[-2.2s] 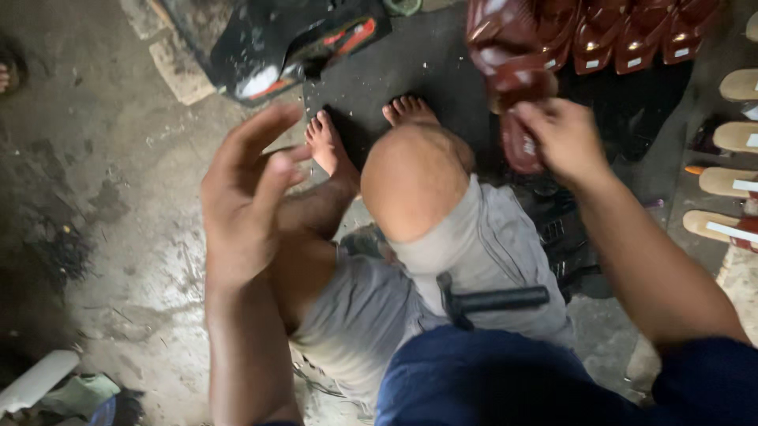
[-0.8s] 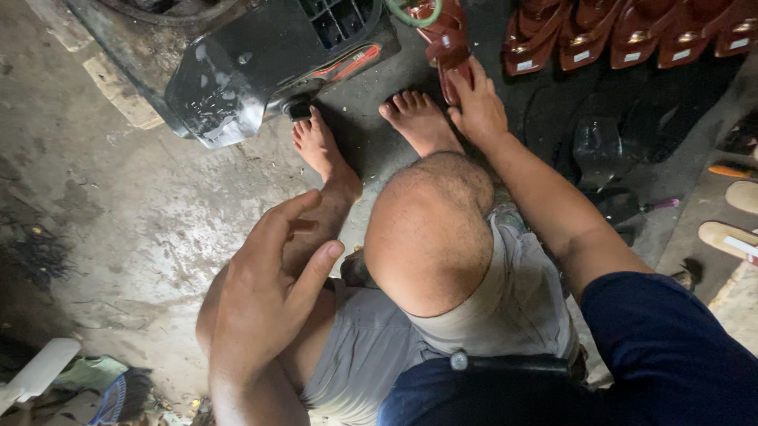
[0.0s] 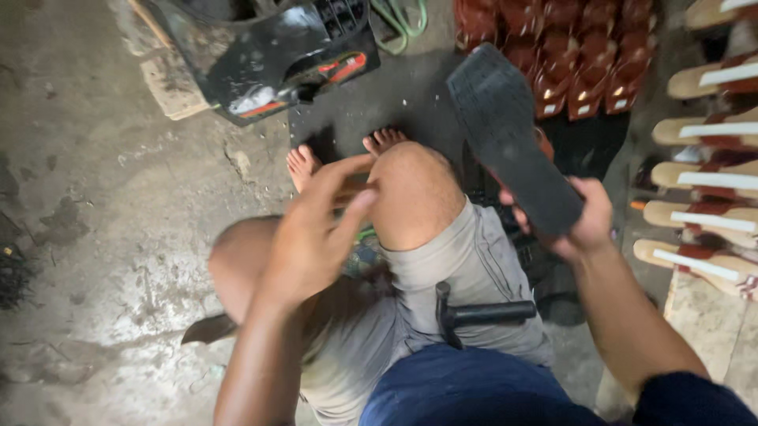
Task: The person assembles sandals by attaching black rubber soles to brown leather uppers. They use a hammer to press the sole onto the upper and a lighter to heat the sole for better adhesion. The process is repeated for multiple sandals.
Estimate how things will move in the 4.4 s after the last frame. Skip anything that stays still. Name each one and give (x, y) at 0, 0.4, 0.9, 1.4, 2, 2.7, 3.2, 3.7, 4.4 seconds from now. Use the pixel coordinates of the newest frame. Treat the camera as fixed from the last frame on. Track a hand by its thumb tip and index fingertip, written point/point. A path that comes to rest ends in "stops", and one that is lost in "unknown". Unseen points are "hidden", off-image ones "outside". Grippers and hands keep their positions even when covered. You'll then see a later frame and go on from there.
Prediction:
brown leather sandal with black sole: (512, 140) (443, 253) (419, 341) (413, 310) (366, 261) (388, 303) (362, 310) (468, 87) (409, 99)
left hand: (374, 199)/(369, 162) (386, 285)/(404, 205) (343, 378)/(390, 333) (361, 365)/(376, 311) (309, 306)/(309, 287) (322, 373)/(331, 297) (321, 294)/(328, 243) (273, 154)/(262, 129) (289, 146)/(272, 120)
right hand: (574, 174)/(515, 172) (493, 339)/(505, 294) (448, 288)/(417, 284) (432, 277)/(412, 259) (413, 298)/(398, 260) (425, 328)/(417, 312) (432, 357)/(414, 312) (477, 127)/(468, 131) (425, 154)/(436, 140)

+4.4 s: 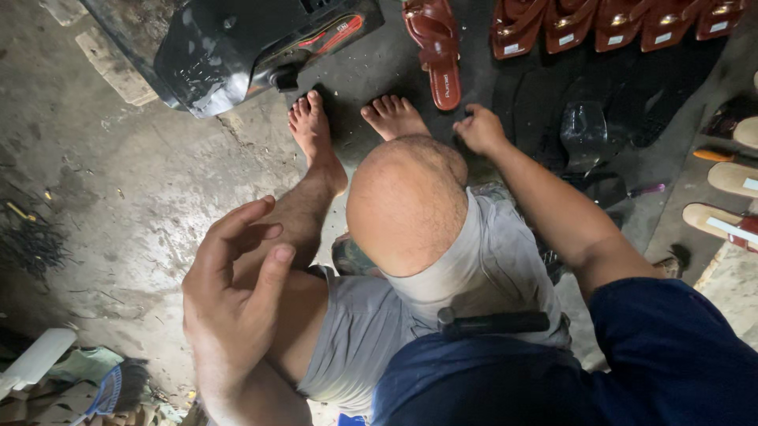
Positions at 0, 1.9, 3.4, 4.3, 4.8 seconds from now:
black rubber sole: (249, 41) (249, 41) (105, 187) (306, 379) (299, 370)
green-handled scissors: (414, 7) (414, 7) (607, 60) outside (514, 425)
left hand: (286, 246)/(259, 207) (328, 220)/(290, 172) outside outside outside

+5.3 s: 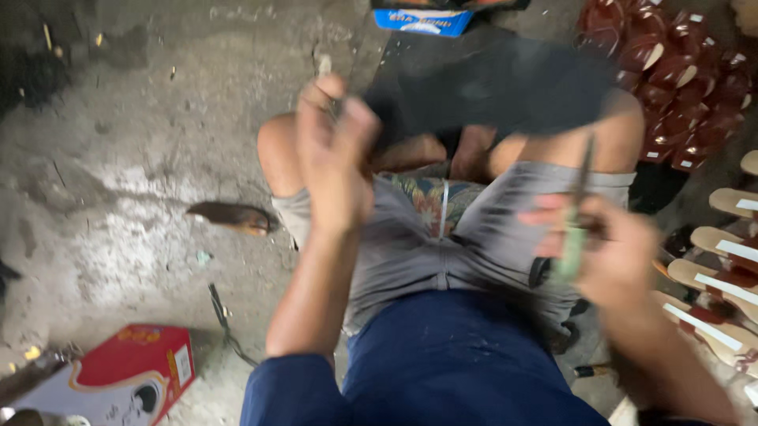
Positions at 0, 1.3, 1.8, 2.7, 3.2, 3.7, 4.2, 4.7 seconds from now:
black rubber sole: (480, 92) (443, 236) (451, 230) (375, 210) (427, 111) (401, 102) outside outside
green-handled scissors: (576, 219) (541, 254) (569, 257) (582, 260) outside outside outside outside
left hand: (376, 111)/(365, 92) (474, 252)/(477, 232) (476, 242)/(469, 196) (480, 236)/(525, 179) (390, 40)/(384, 9) (362, 27)/(361, 4) outside outside
right hand: (583, 209)/(558, 203) (531, 284)/(549, 241) (581, 266)/(590, 246) (605, 284)/(607, 238) outside outside (458, 33)/outside outside

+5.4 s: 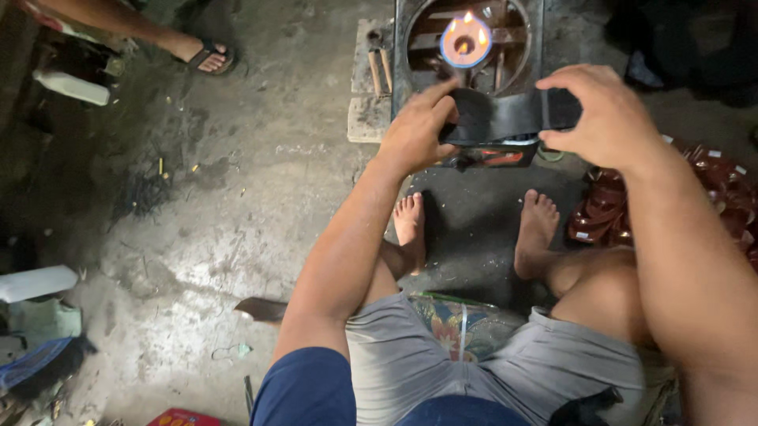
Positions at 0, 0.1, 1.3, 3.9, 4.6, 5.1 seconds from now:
black rubber sole: (509, 116) (510, 116) (484, 128) stops
black rubber sole: (491, 142) (496, 143) (528, 300) (661, 320) (661, 320) (610, 339)
brown leather sandal upper with tan underside: hidden hidden hidden hidden (542, 299) (517, 387)
left hand: (451, 150)/(449, 118) (454, 156)/(450, 121) (521, 287)/(519, 279) (542, 124)/(478, 92) (553, 259)/(550, 221) (508, 320)/(513, 294)
right hand: (546, 139)/(546, 86) (546, 141)/(544, 88) outside unknown

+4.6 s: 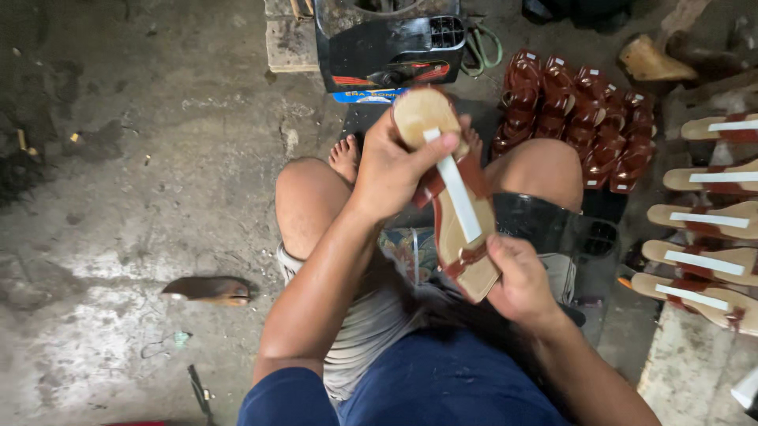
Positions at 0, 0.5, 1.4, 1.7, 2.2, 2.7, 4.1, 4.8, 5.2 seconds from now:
black rubber sole: (551, 227) (515, 244) (497, 319) (482, 307) (481, 308) (479, 328) (525, 251) (523, 281) (511, 283)
brown leather sandal upper with tan underside: (450, 195) (439, 277) (420, 252) (418, 276) (417, 277) (418, 254) (482, 208) (477, 233) (479, 233)
left hand: (450, 141)/(444, 109) (422, 218)/(424, 196) (392, 235)/(417, 200) (396, 247)/(419, 208) (398, 252)/(423, 214) (429, 268)/(427, 223) (416, 300)/(396, 251) (456, 287)/(428, 243) (455, 271)/(456, 259)
right hand: (493, 245)/(469, 250) (561, 243)/(568, 227) (489, 264)/(478, 242) (471, 268)/(468, 238) (467, 268)/(465, 239) (467, 282)/(463, 251) (541, 217)/(548, 208) (511, 255)/(518, 237) (499, 255)/(511, 229)

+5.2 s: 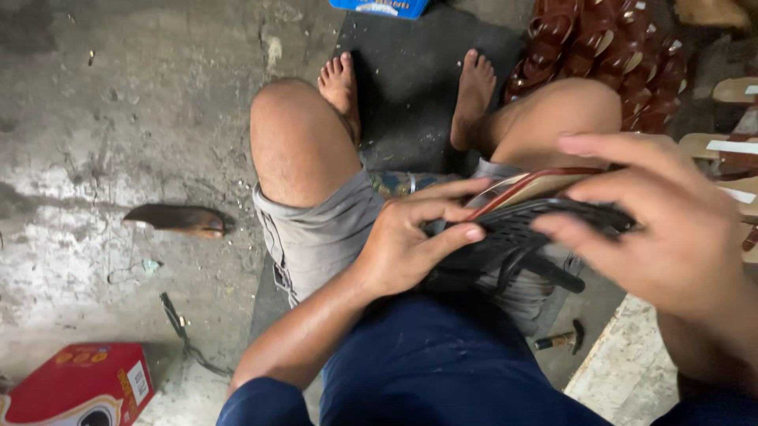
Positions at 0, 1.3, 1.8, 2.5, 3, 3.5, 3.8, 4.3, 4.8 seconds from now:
black rubber sole: (527, 231) (515, 243) (520, 238) (507, 247) (487, 208) (548, 166) (536, 159) (502, 180) (506, 181)
brown leather sandal upper with tan underside: (521, 192) (506, 223) (525, 210) (500, 224) (471, 236) (520, 178) (509, 172) (498, 192) (497, 197)
left hand: (482, 234)/(483, 217) (498, 253)/(515, 216) (499, 232)/(514, 206) (487, 242)/(492, 221) (367, 167)/(366, 143) (539, 205)/(551, 152) (539, 180)/(540, 157) (549, 204)/(555, 187) (554, 209)/(555, 195)
right hand: (547, 224)/(570, 193) (543, 240)/(557, 228) (556, 229)/(568, 215) (542, 228)/(576, 202) (528, 239)/(562, 199) (556, 205)/(587, 178) (568, 192)/(585, 177) (560, 213)/(574, 192) (554, 216)/(574, 194)

